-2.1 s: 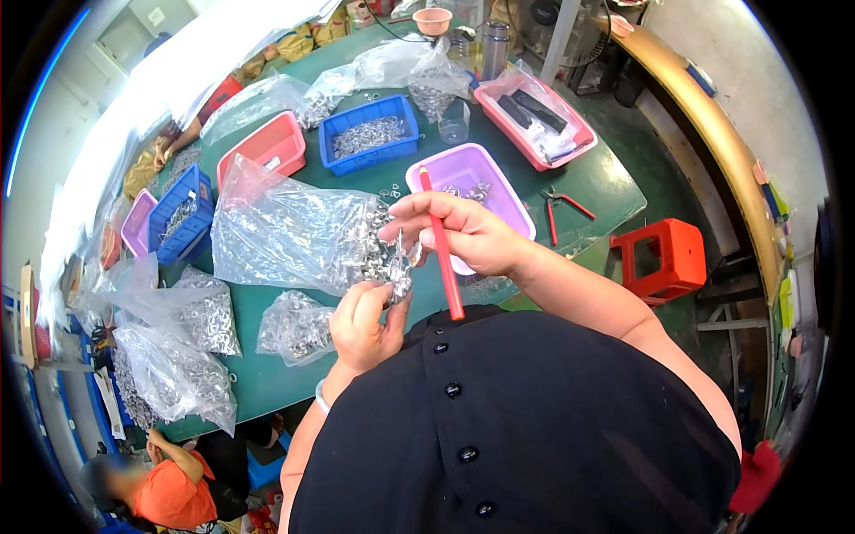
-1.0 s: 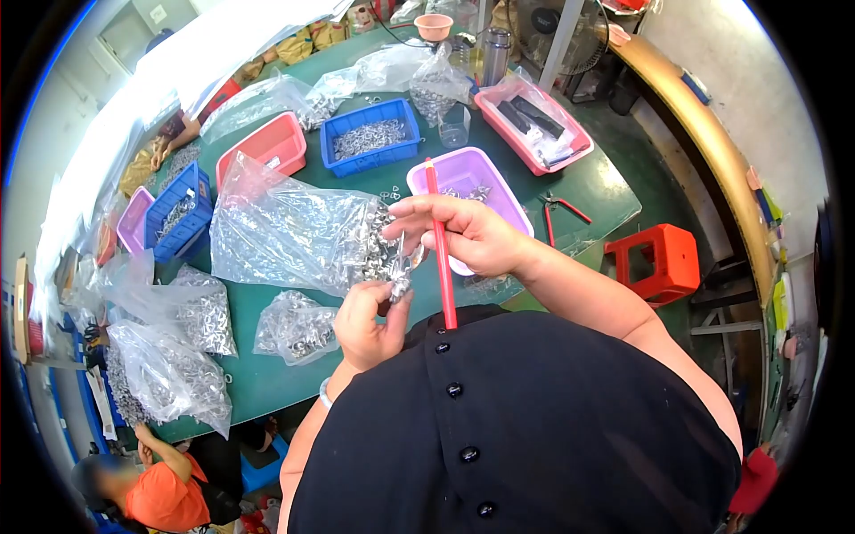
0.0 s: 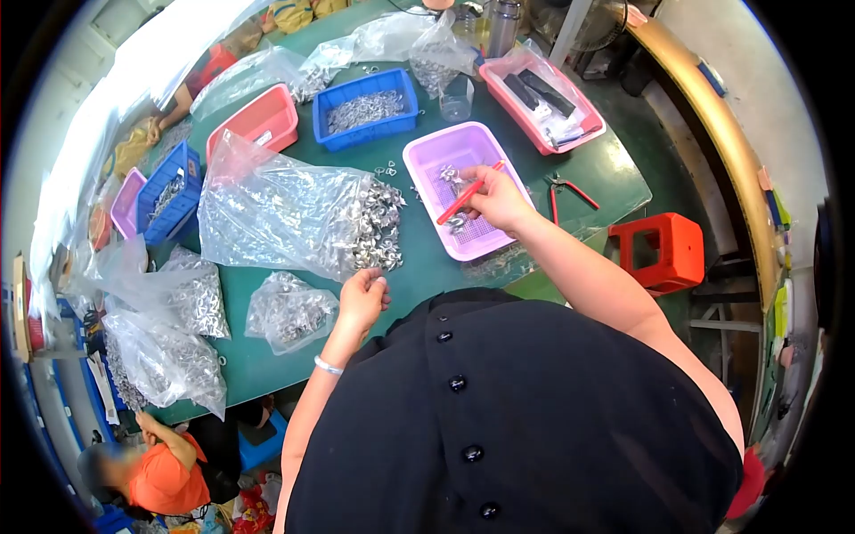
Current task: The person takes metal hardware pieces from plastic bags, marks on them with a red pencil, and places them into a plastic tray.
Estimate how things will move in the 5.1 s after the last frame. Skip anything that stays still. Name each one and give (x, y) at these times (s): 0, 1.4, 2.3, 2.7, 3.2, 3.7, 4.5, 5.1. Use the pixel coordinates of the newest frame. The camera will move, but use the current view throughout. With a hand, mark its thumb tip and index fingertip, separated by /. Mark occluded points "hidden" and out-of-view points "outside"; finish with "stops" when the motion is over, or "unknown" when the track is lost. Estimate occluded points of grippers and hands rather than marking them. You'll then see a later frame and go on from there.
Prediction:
red pencil: (470, 192) (450, 201) (428, 222) (424, 227) (402, 227) (442, 210) (429, 219) (432, 222)
silver metal hardware piece: hidden (400, 223) (369, 247) (367, 255) (369, 243) (365, 236) (367, 240) (374, 248)
left hand: (384, 277)/(384, 271) (371, 236)/(378, 235) (331, 251)/(351, 231) (352, 266)/(358, 227) (371, 260)/(355, 237) (348, 247)/(346, 244) (334, 241)/(346, 236) (343, 242)/(358, 239)
right hand: (466, 199)/(460, 179) (435, 207)/(420, 183) (399, 222)/(389, 194) (393, 227)/(377, 204) (379, 229)/(365, 216) (404, 209)/(383, 187) (400, 231)/(386, 187) (402, 235)/(393, 200)

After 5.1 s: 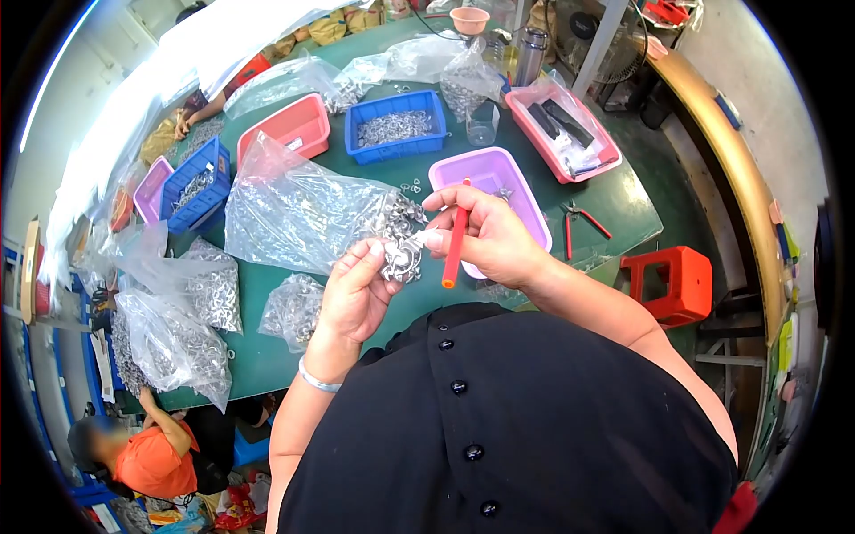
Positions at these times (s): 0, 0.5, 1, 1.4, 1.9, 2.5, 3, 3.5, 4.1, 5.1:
red pencil: (458, 232) (465, 229) (481, 216) (497, 212) (518, 212) (544, 221) (561, 222) (557, 218) (520, 216) (525, 235)
silver metal hardware piece: (403, 252) (411, 247) (430, 227) (445, 220) (461, 216) (487, 220) (513, 224) (511, 223) (504, 210) hidden
left hand: (375, 245)/(388, 244) (382, 240)/(399, 241) (402, 227)/(418, 217) (417, 220)/(431, 211) (432, 220)/(442, 201) (461, 236)/(465, 211) (479, 234)/(485, 229) (485, 232)/(490, 225) (458, 263)/(453, 250) (385, 241)/(381, 245)
right hand: (431, 241)/(425, 210) (439, 234)/(434, 207) (458, 213)/(457, 195) (473, 209)/(473, 191) (496, 217)/(489, 182) (520, 233)/(516, 187) (537, 228)/(534, 202) (536, 222)/(536, 209) (519, 218)/(512, 213) (520, 236)/(517, 230)

